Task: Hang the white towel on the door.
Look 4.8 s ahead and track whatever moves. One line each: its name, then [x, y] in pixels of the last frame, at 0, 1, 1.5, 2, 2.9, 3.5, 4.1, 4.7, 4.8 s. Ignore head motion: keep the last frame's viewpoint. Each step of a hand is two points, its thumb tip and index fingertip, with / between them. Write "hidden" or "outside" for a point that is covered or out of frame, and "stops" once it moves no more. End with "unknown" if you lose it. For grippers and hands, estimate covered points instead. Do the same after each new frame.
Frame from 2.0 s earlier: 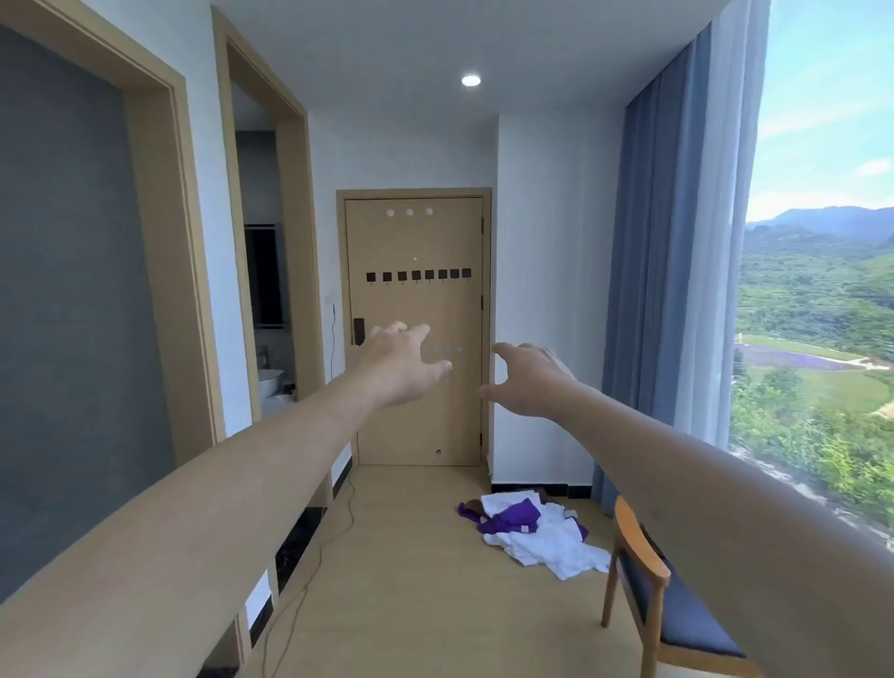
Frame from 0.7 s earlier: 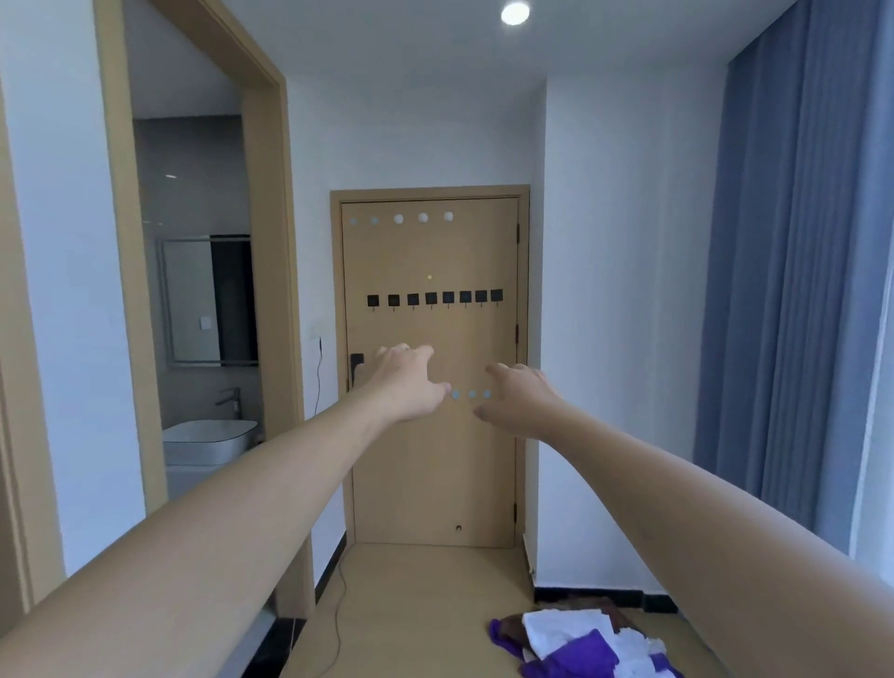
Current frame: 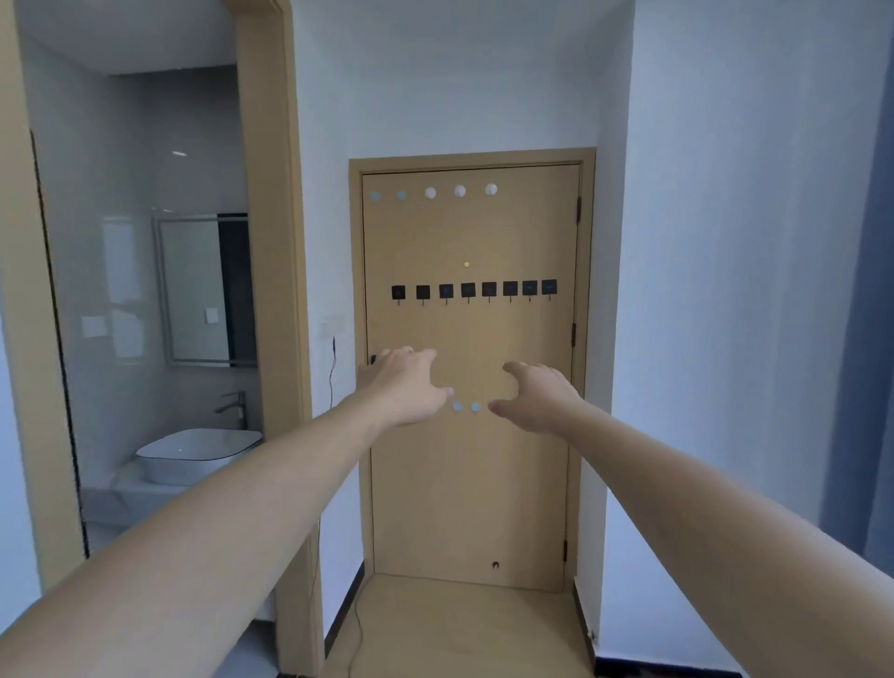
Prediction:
left hand: [450, 382]/[432, 351] [430, 330]/[426, 316] [437, 342]/[433, 332] [476, 359]/[473, 352] [554, 474]/[562, 477] [597, 553]/[603, 558] [614, 668]/[612, 669] outside [608, 675]/outside
right hand: [491, 400]/[508, 364] [451, 339]/[465, 323] [453, 351]/[466, 339] [487, 367]/[497, 359] [545, 491]/[553, 502] [587, 587]/[598, 606] outside outside outside

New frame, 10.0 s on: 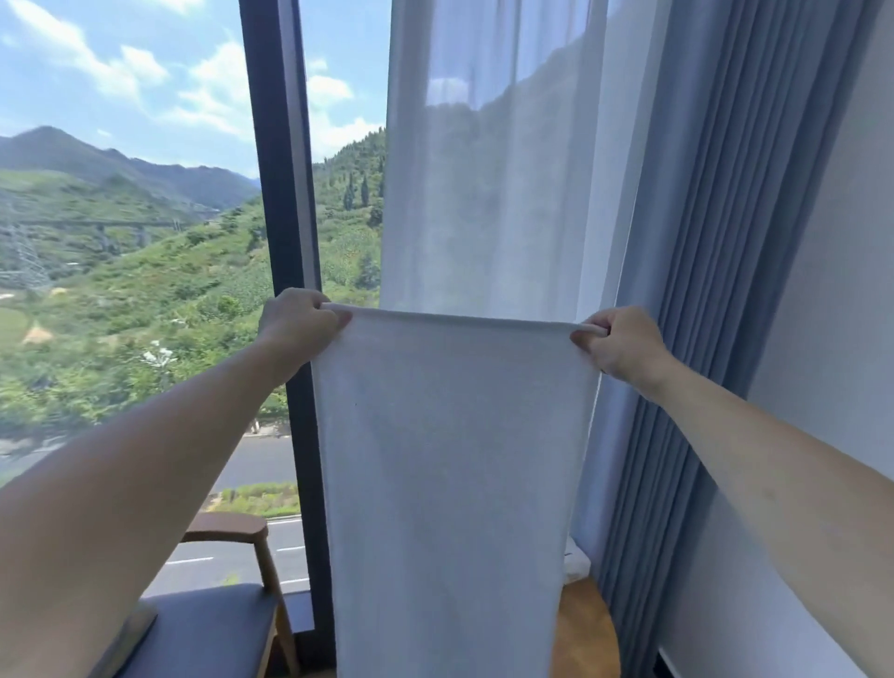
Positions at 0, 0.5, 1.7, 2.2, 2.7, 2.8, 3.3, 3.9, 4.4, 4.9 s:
white towel: [450, 489] [444, 388] outside [460, 640] [458, 655] [460, 660] outside outside hidden hidden
left hand: [343, 310]/[337, 329] [362, 248]/[356, 265] [395, 615]/[397, 634] [388, 568]/[375, 566] outside outside outside [265, 653]/[251, 662] unknown
right hand: [578, 337]/[591, 356] [547, 271]/[544, 277] [583, 624]/[578, 628] [521, 562]/[527, 565] outside outside outside [538, 614]/[534, 601] outside unknown

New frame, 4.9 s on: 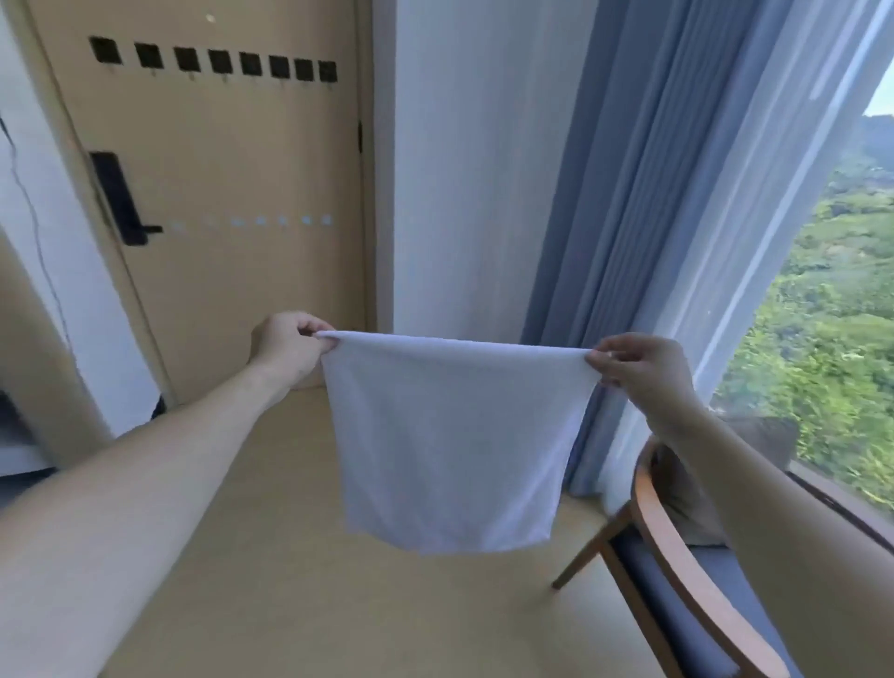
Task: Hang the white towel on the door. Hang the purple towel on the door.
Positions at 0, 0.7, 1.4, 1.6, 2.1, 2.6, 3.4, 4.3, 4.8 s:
white towel: [450, 440] [287, 283] [174, 241] [170, 231] [184, 223] [193, 236] [171, 230] [176, 243] [186, 247]
left hand: [339, 340]/[336, 334] [160, 238]/[165, 233] [132, 229]/[128, 230] [132, 211]/[117, 231] [134, 215]/[134, 210] [161, 232]/[172, 228] [150, 256]/[159, 238] [178, 259]/[177, 261] [239, 271]/[241, 273]
right hand: [585, 355]/[594, 355] [371, 227]/[360, 227] [215, 218]/[223, 225] [211, 209]/[217, 217] [215, 206]/[213, 208] [210, 221]/[197, 224] [196, 225]/[190, 228] [191, 260]/[190, 257] [252, 275]/[262, 274]

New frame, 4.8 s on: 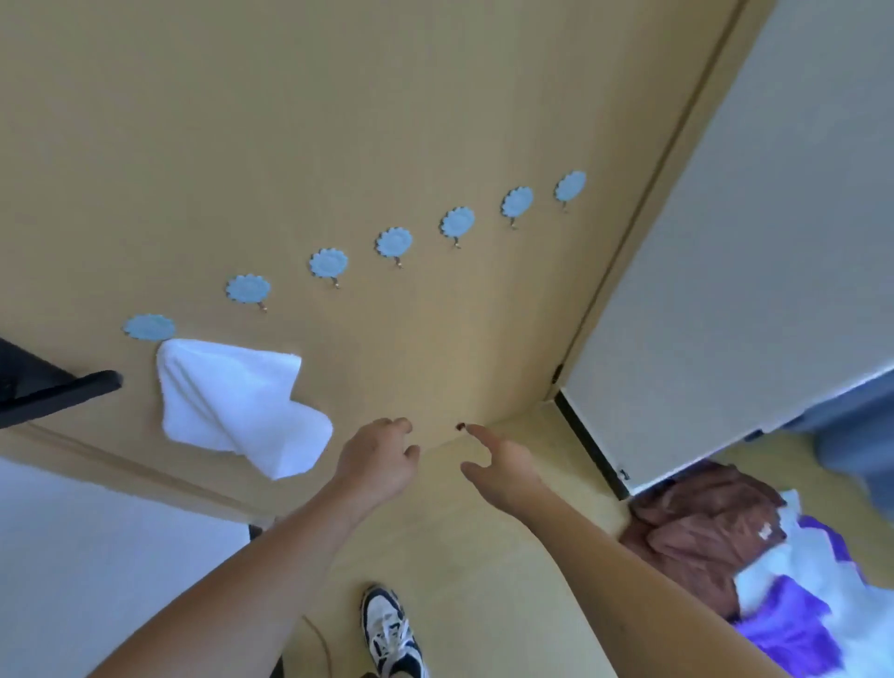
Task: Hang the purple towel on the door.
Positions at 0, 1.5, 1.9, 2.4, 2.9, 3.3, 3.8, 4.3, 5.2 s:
purple towel: [789, 629] [789, 629] [776, 637] outside outside hidden hidden hidden hidden
left hand: [414, 442]/[408, 424] [800, 620]/[791, 600] [752, 632]/[742, 613] outside outside unknown
right hand: [463, 461]/[467, 423] [860, 671]/[856, 666] [816, 671]/outside outside outside unknown

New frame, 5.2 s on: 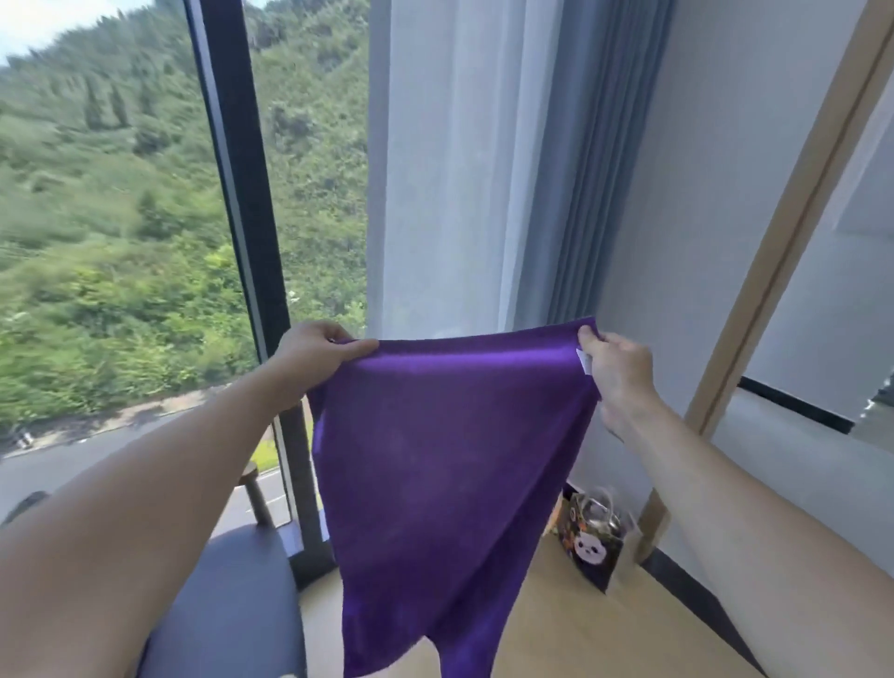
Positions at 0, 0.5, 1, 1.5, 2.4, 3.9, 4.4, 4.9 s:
purple towel: [447, 482] [457, 381] [426, 308] [487, 347] [498, 466] [488, 490] [500, 414] [469, 378]
left hand: [378, 340]/[355, 355] [362, 305]/[352, 308] [353, 213]/[346, 218] [421, 335]/[424, 341] [435, 447]/[434, 452] [454, 545]/[456, 555] [415, 376]/[416, 388] [396, 350]/[393, 354]
right hand: [579, 330]/[587, 354] [522, 268]/[538, 278] [494, 214]/[493, 226] [548, 313]/[545, 326] [531, 415]/[532, 426] [556, 499]/[559, 499] [537, 344]/[539, 352] [517, 326]/[518, 323]

